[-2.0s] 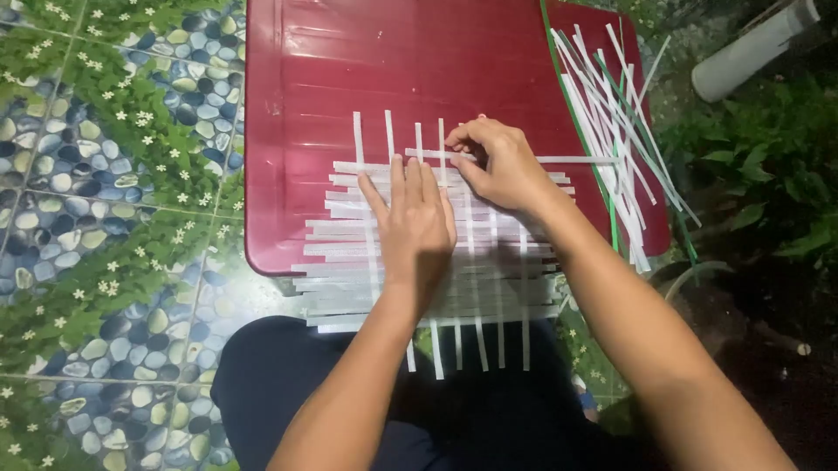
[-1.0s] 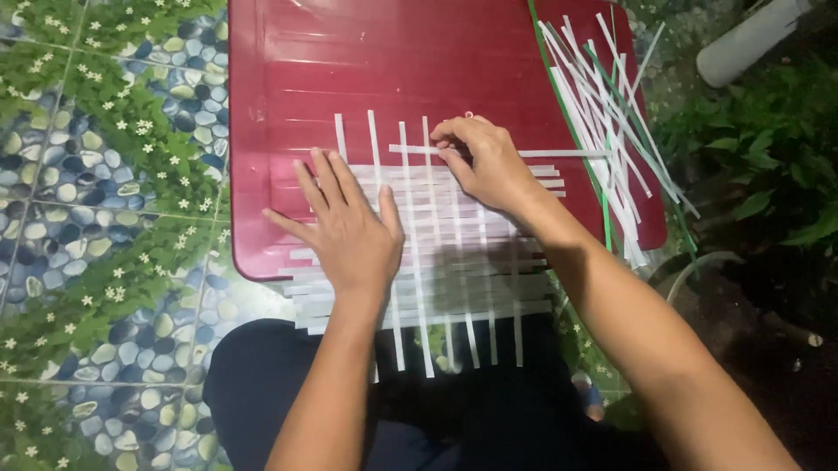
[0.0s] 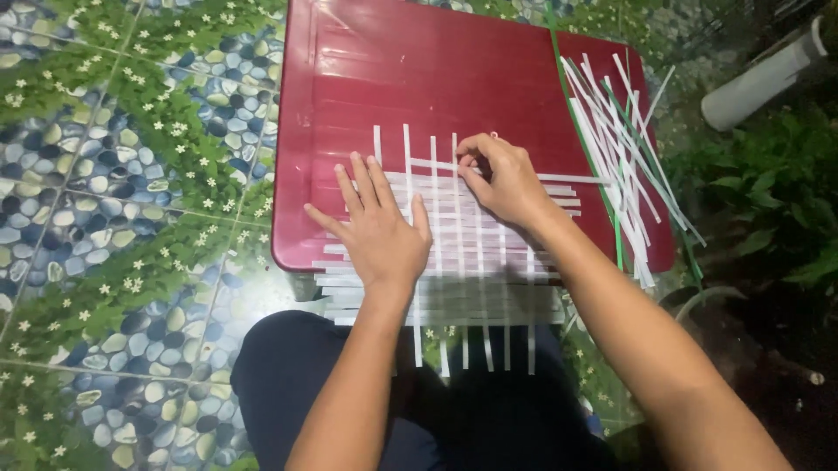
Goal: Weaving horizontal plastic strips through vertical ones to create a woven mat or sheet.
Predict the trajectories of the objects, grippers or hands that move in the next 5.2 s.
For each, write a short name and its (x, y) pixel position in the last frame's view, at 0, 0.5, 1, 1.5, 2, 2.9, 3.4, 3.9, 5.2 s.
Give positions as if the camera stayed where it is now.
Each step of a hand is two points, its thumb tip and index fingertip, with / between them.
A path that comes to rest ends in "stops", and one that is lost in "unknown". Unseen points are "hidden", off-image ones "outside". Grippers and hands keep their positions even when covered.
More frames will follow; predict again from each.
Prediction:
white plastic strip: (511, 174) (508, 173) (498, 168) (494, 168) (492, 168) (488, 170) (484, 168) (467, 159) (463, 167)
left hand: (416, 199)/(373, 160) (416, 198)/(372, 160) (414, 197)/(374, 160) (414, 198)/(373, 159) (413, 196)/(374, 159) (414, 198)/(372, 160) (412, 200)/(369, 161) (410, 203)/(351, 165) (415, 195)/(353, 163)
right hand: (464, 172)/(457, 156) (429, 167)/(422, 156) (415, 170)/(414, 145) (419, 170)/(418, 148) (417, 165)/(418, 147) (387, 151)/(384, 142) (389, 167)/(389, 161) (373, 167)/(370, 159) (416, 168)/(408, 162)

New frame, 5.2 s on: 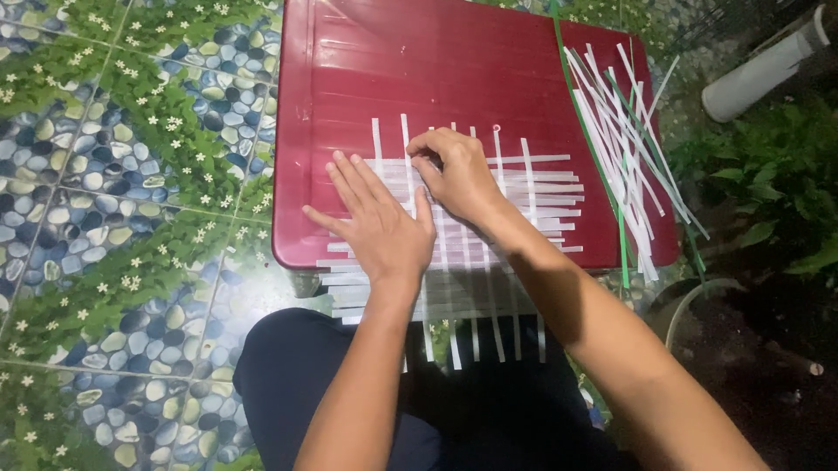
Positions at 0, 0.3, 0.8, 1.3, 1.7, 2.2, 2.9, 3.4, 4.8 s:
white plastic strip: (466, 161) (464, 160) (460, 160) (464, 163) (474, 153) (483, 131) (479, 128) (481, 129) (490, 122)
woven mat of white plastic strips: (449, 241) (449, 240) (449, 240) (450, 240) (457, 228) (465, 205) (466, 201) stops
left hand: (418, 191)/(355, 158) (419, 190)/(353, 159) (419, 190)/(353, 159) (420, 192)/(375, 146) (425, 177)/(405, 141) (420, 158)/(409, 123) (424, 159)/(404, 121) (425, 160)/(403, 122) (422, 151)/(409, 111)
right hand: (418, 162)/(410, 156) (418, 157)/(411, 151) (419, 162)/(414, 158) (437, 171)/(415, 157) (452, 158)/(430, 153) (460, 136)/(443, 132) (477, 142)/(472, 127) (481, 145)/(476, 126) (501, 149)/(505, 130)

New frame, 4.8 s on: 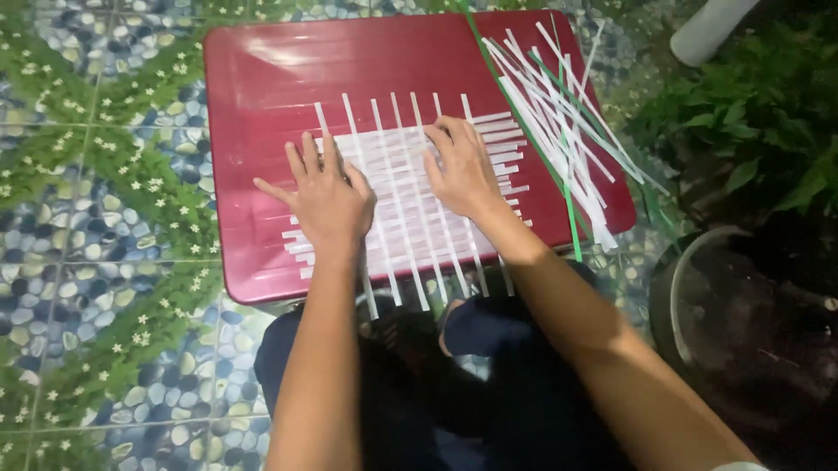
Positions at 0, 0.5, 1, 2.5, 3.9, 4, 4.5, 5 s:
left hand: (347, 170)/(328, 135) (342, 169)/(323, 136) (348, 166)/(335, 133) (347, 170)/(332, 140) (346, 169)/(324, 136) (345, 171)/(325, 135) (361, 144)/(345, 101) (391, 165)/(372, 132)
right hand: (426, 152)/(426, 133) (432, 150)/(428, 131) (429, 152)/(413, 132) (426, 153)/(418, 129) (427, 153)/(417, 128) (425, 153)/(417, 128) (424, 150)/(415, 125) (413, 173)/(427, 131)

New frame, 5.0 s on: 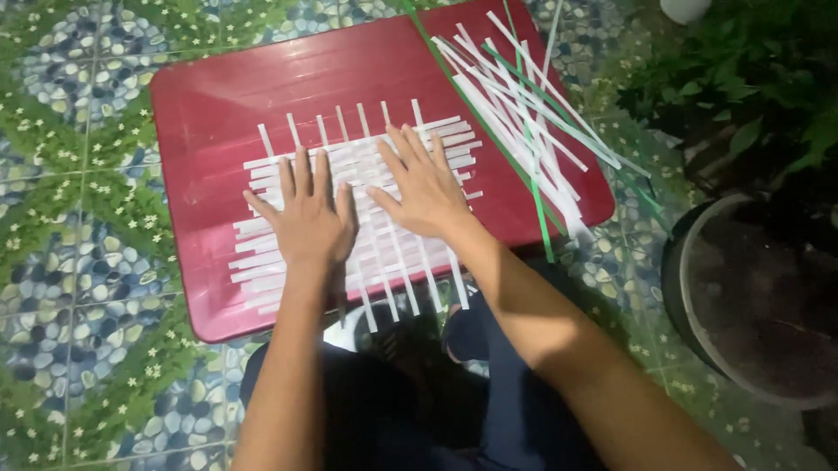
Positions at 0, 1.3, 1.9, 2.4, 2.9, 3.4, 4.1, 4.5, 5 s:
right hand: (368, 191)/(379, 146) (357, 187)/(364, 139) (356, 189)/(364, 139) (357, 187)/(365, 144) (357, 183)/(364, 143) (353, 221)/(364, 158) (353, 238)/(364, 158) (356, 245)/(359, 161) (348, 253)/(351, 171)

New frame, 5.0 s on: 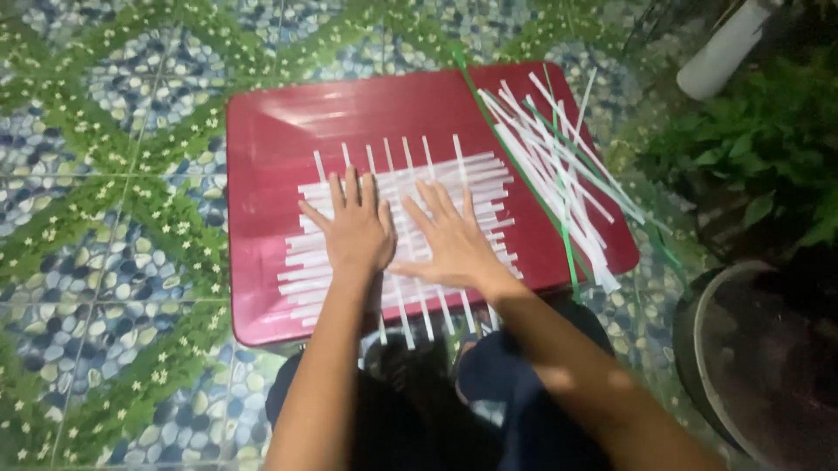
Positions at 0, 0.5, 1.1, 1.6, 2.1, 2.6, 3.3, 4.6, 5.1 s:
left hand: (384, 203)/(369, 175) (382, 199)/(369, 172) (422, 168)/(413, 135) (420, 181)/(419, 159) (419, 184)/(421, 160) (419, 185)/(421, 163) (421, 210)/(416, 181) (411, 213)/(402, 182) (410, 214)/(400, 183)
right hand: (390, 274)/(402, 200) (391, 247)/(401, 194) (394, 278)/(417, 192) (394, 278)/(423, 187) (393, 279)/(422, 190) (392, 279)/(422, 189) (390, 290)/(426, 203) (426, 214)/(444, 175) (444, 233)/(457, 181)

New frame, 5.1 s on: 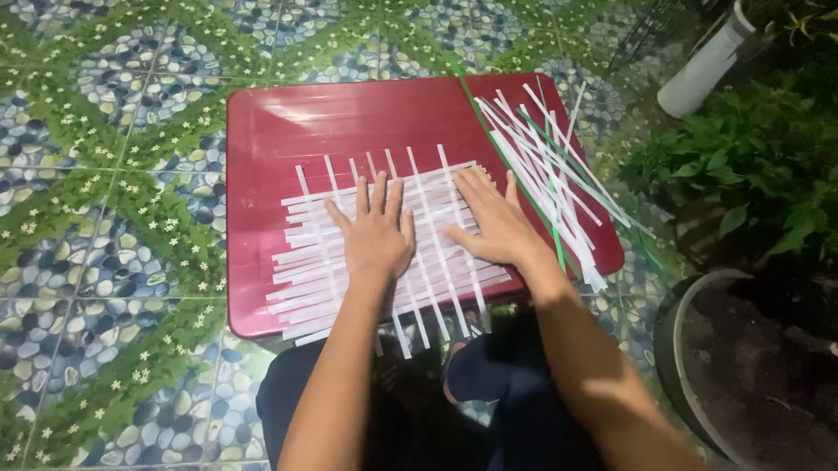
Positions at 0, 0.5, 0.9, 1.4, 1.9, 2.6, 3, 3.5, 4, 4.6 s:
right hand: (441, 231)/(454, 181) (454, 230)/(456, 201) (472, 216)/(459, 189) (458, 206)/(455, 202) (464, 238)/(456, 207) (477, 265)/(457, 210) (472, 264)/(459, 214) (466, 266)/(456, 209) (450, 218)/(461, 166) (457, 198)/(446, 179)

